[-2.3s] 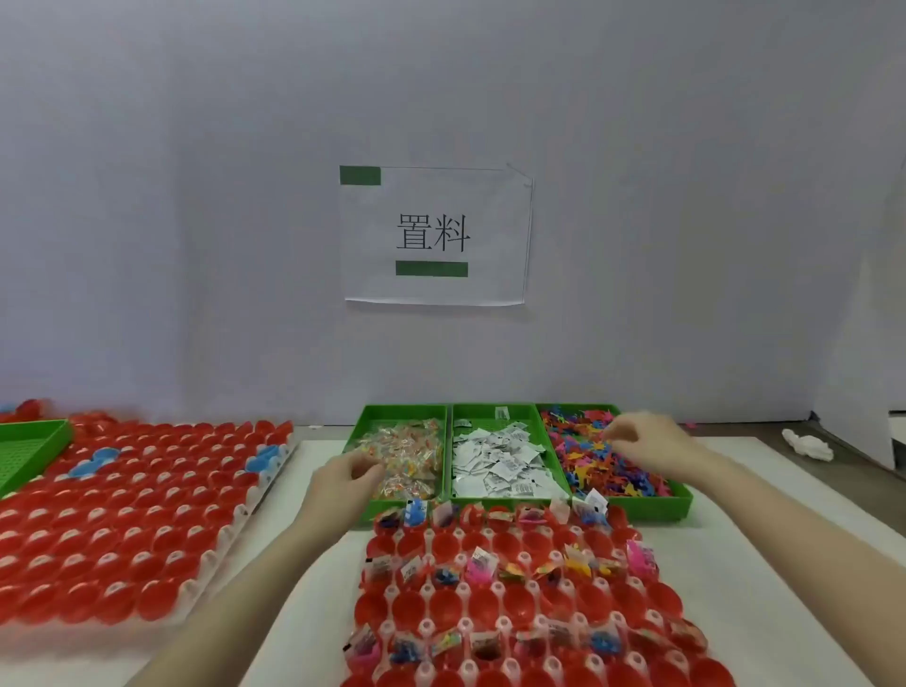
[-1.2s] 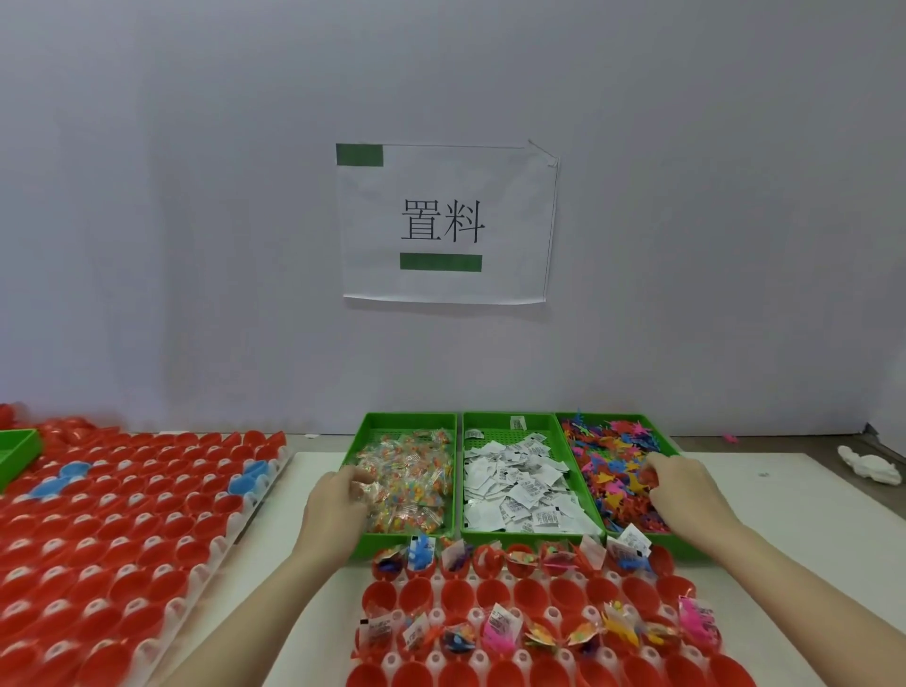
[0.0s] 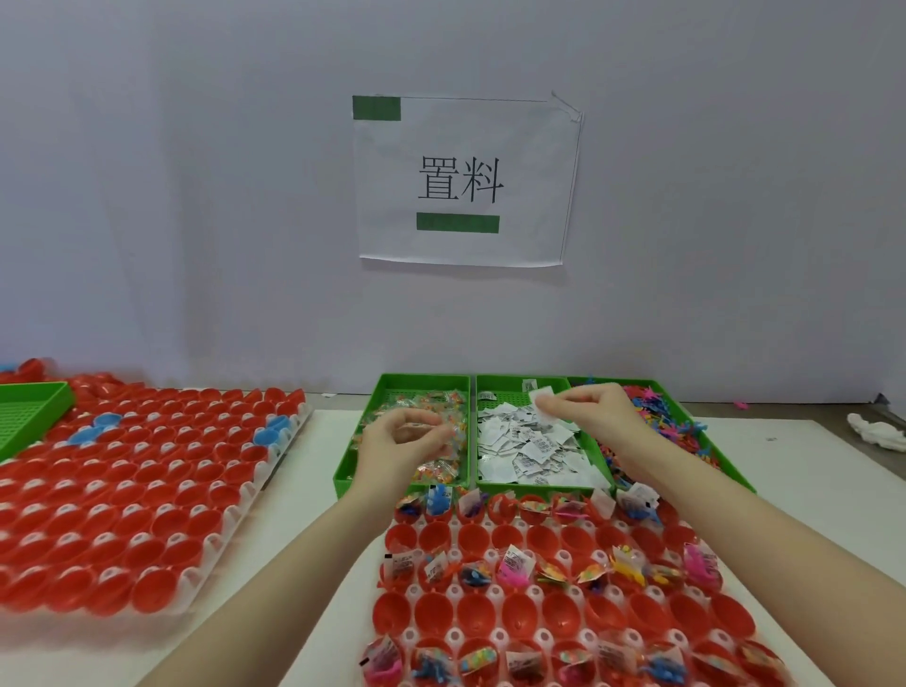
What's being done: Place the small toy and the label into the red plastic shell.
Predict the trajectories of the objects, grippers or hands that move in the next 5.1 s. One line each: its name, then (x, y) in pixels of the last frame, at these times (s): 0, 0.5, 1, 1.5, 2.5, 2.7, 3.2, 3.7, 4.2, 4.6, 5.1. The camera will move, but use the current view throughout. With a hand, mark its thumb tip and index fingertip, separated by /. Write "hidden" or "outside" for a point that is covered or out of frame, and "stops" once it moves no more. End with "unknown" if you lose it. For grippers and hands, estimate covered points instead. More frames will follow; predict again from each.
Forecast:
small red toy: hidden hidden hidden (669, 574) hidden hidden hidden outside outside stops
white paper label: (542, 401) (516, 442) (537, 484) (629, 564) outside hidden hidden hidden hidden hidden hidden
clear candy packet: (443, 432) hidden hidden hidden outside outside outside outside outside stops
left hand: (452, 427)/(444, 423) (516, 434)/(536, 429) (538, 476)/(541, 446) (645, 534)/(627, 502) outside (621, 548)/(623, 555) (440, 469)/(429, 468) (435, 464)/(417, 479) (431, 445)/(420, 446) (419, 460)/(403, 434) (373, 446)/(379, 410)
right hand: (529, 396)/(530, 408) (504, 434)/(497, 432) (567, 427)/(516, 408) (679, 598)/(632, 527) outside outside outside outside (749, 593)/(749, 581) (653, 468)/(650, 456) (661, 466)/(661, 452)

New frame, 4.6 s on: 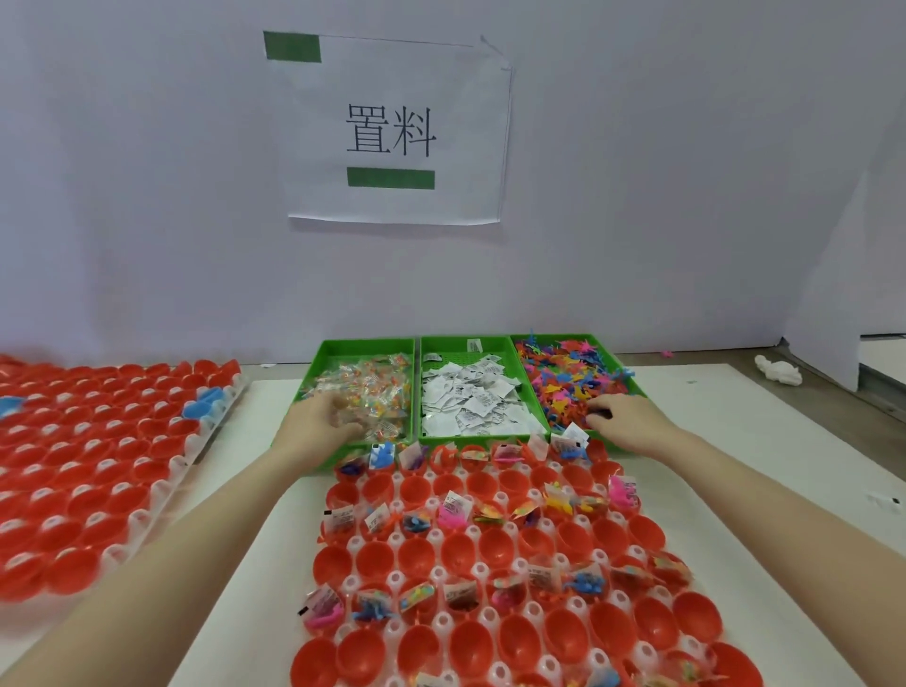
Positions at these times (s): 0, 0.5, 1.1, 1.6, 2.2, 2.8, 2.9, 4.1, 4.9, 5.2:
small yellow toy: hidden hidden hidden hidden hidden (579, 412) (592, 414) (755, 643) (743, 669) (739, 679)
white paper label: hidden hidden hidden hidden (445, 398) (517, 431) (533, 441) (744, 648) hidden hidden
clear candy packet: hidden hidden (327, 393) (315, 387) (377, 404) (485, 435) (499, 442) hidden hidden (724, 667)
left hand: (362, 421)/(345, 398) (313, 411)/(318, 375) (331, 389)/(340, 378) (321, 371)/(320, 365) (434, 371)/(439, 362) (524, 433)/(510, 381) (542, 438)/(526, 387) (743, 653)/(705, 575) (645, 504)/(614, 514) (346, 397)/(341, 398)
right hand: (585, 413)/(584, 403) (592, 411)/(593, 398) (531, 380)/(528, 394) (522, 396)/(524, 399) (443, 381)/(432, 379) (582, 393)/(550, 341) (595, 394)/(560, 346) (742, 638)/(729, 595) (714, 668)/(703, 672) (748, 663)/(677, 606)

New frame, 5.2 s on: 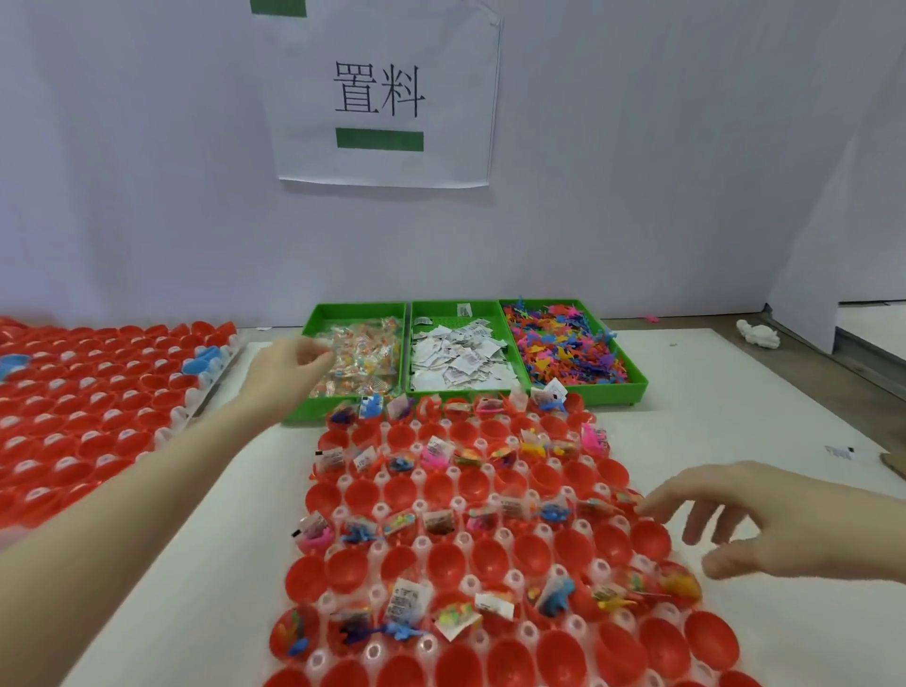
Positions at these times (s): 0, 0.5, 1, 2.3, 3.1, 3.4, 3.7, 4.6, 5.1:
small dark blue toy: hidden hidden hidden hidden (478, 382) (470, 400) (458, 429) (468, 442) (453, 481)
white printed label: hidden hidden hidden (479, 343) (427, 386) (417, 414) (412, 480) (387, 487) (420, 486)
left hand: (337, 351)/(333, 354) (358, 364)/(337, 364) (328, 335)/(327, 358) (325, 352)/(334, 361) (439, 391)/(446, 385) (423, 415)/(434, 425) (422, 486)/(444, 467) (395, 492)/(418, 473) (430, 498)/(447, 489)
right hand: (689, 574)/(630, 526) (564, 362)/(580, 342) (576, 354)/(585, 368) (466, 343)/(499, 352) (417, 408)/(456, 424) (431, 375)/(416, 394) (404, 463)/(369, 407) (415, 459)/(367, 414) (453, 492)/(431, 496)

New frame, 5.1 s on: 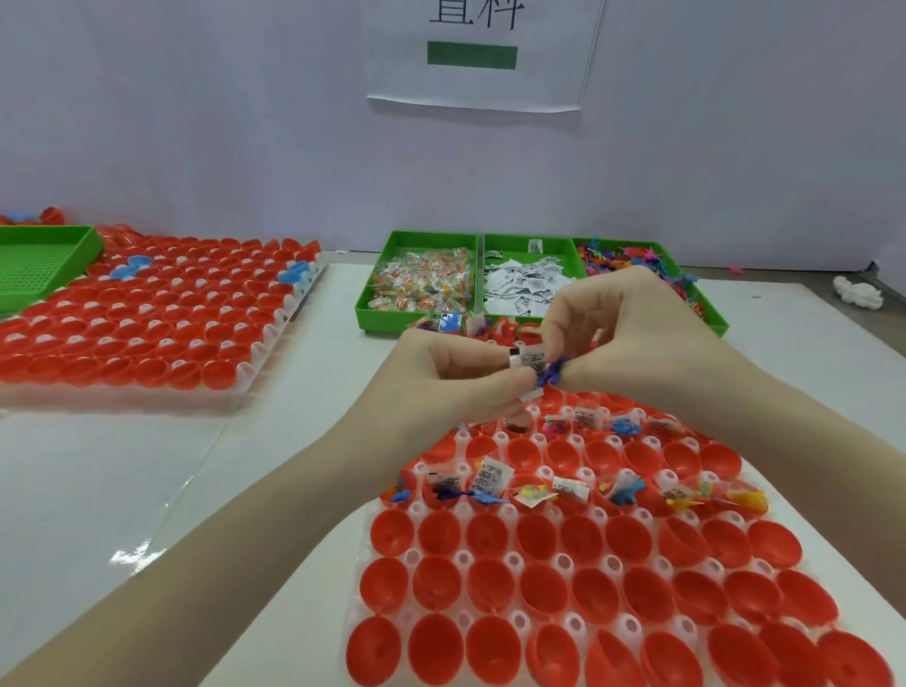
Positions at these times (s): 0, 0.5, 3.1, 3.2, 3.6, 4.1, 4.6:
small dark blue toy: (551, 373) (519, 376) (384, 597) (384, 597) hidden hidden hidden
white printed label: (528, 367) (503, 358) (381, 573) (381, 573) hidden hidden hidden
clear candy packet: hidden hidden hidden hidden hidden (411, 285) (406, 264)
left hand: (534, 380)/(550, 373) (509, 364)/(539, 391) (341, 599)/(344, 537) (347, 569)/(360, 502) (413, 283)/(407, 277) (408, 278)/(404, 268) (418, 263)/(409, 241)
right hand: (549, 384)/(540, 373) (507, 390)/(505, 372) unknown

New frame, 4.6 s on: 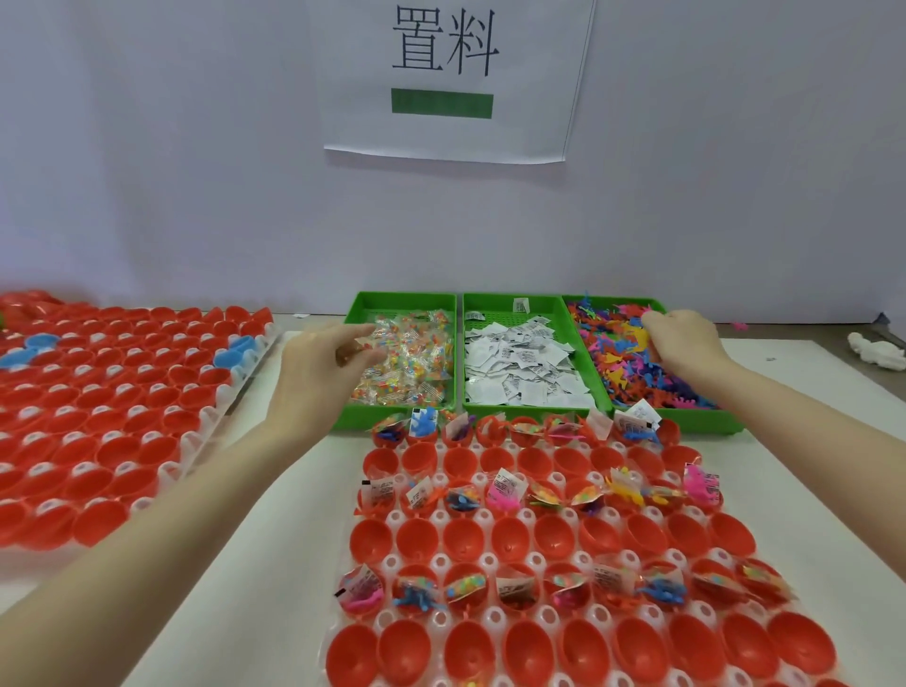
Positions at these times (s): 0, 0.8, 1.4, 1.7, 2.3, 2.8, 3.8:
clear candy packet: (368, 347) (339, 374) (353, 397) (408, 402) (500, 474) (535, 565) hidden
white paper label: hidden hidden (547, 346) (532, 366) (478, 444) (516, 531) (510, 565)
left hand: (383, 346)/(372, 318) (344, 373)/(338, 356) (341, 391)/(357, 396) (397, 400)/(413, 412) (490, 469)/(533, 471) (540, 582)/(583, 617) outside
right hand: (649, 320)/(645, 343) (539, 371)/(554, 368) (536, 321)/(546, 328) (529, 359)/(553, 355) (462, 458)/(470, 459) (541, 472)/(501, 419) (515, 580)/(477, 519)

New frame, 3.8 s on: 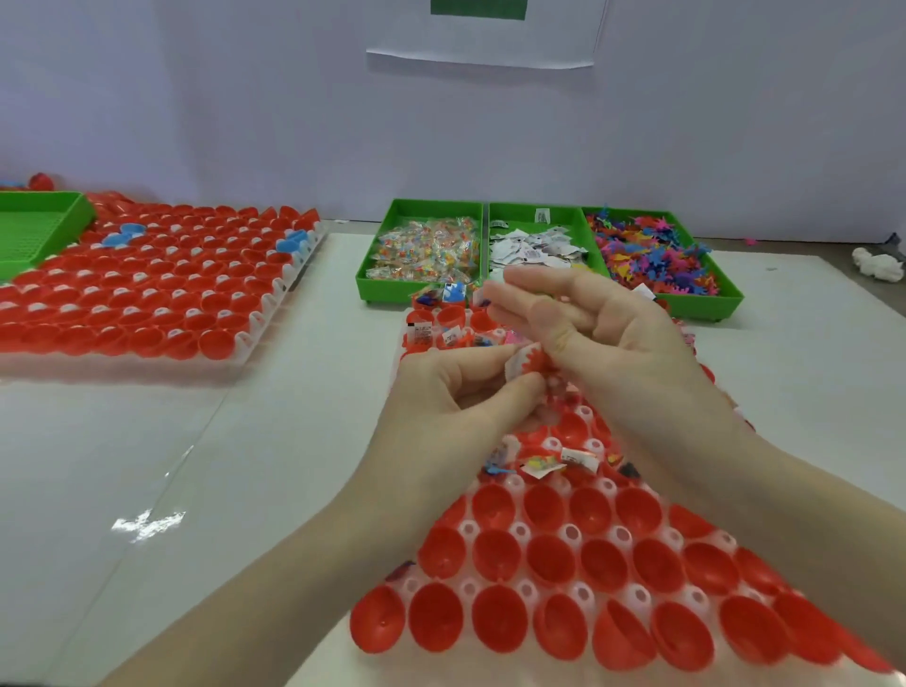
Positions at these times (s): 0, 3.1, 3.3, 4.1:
white paper label: (520, 364) (442, 561) hidden hidden
small orange-red toy: (537, 361) (438, 586) hidden hidden
left hand: (547, 374)/(582, 360) (396, 258)/(401, 258) (424, 251)/(409, 243) (390, 227)/(383, 229)

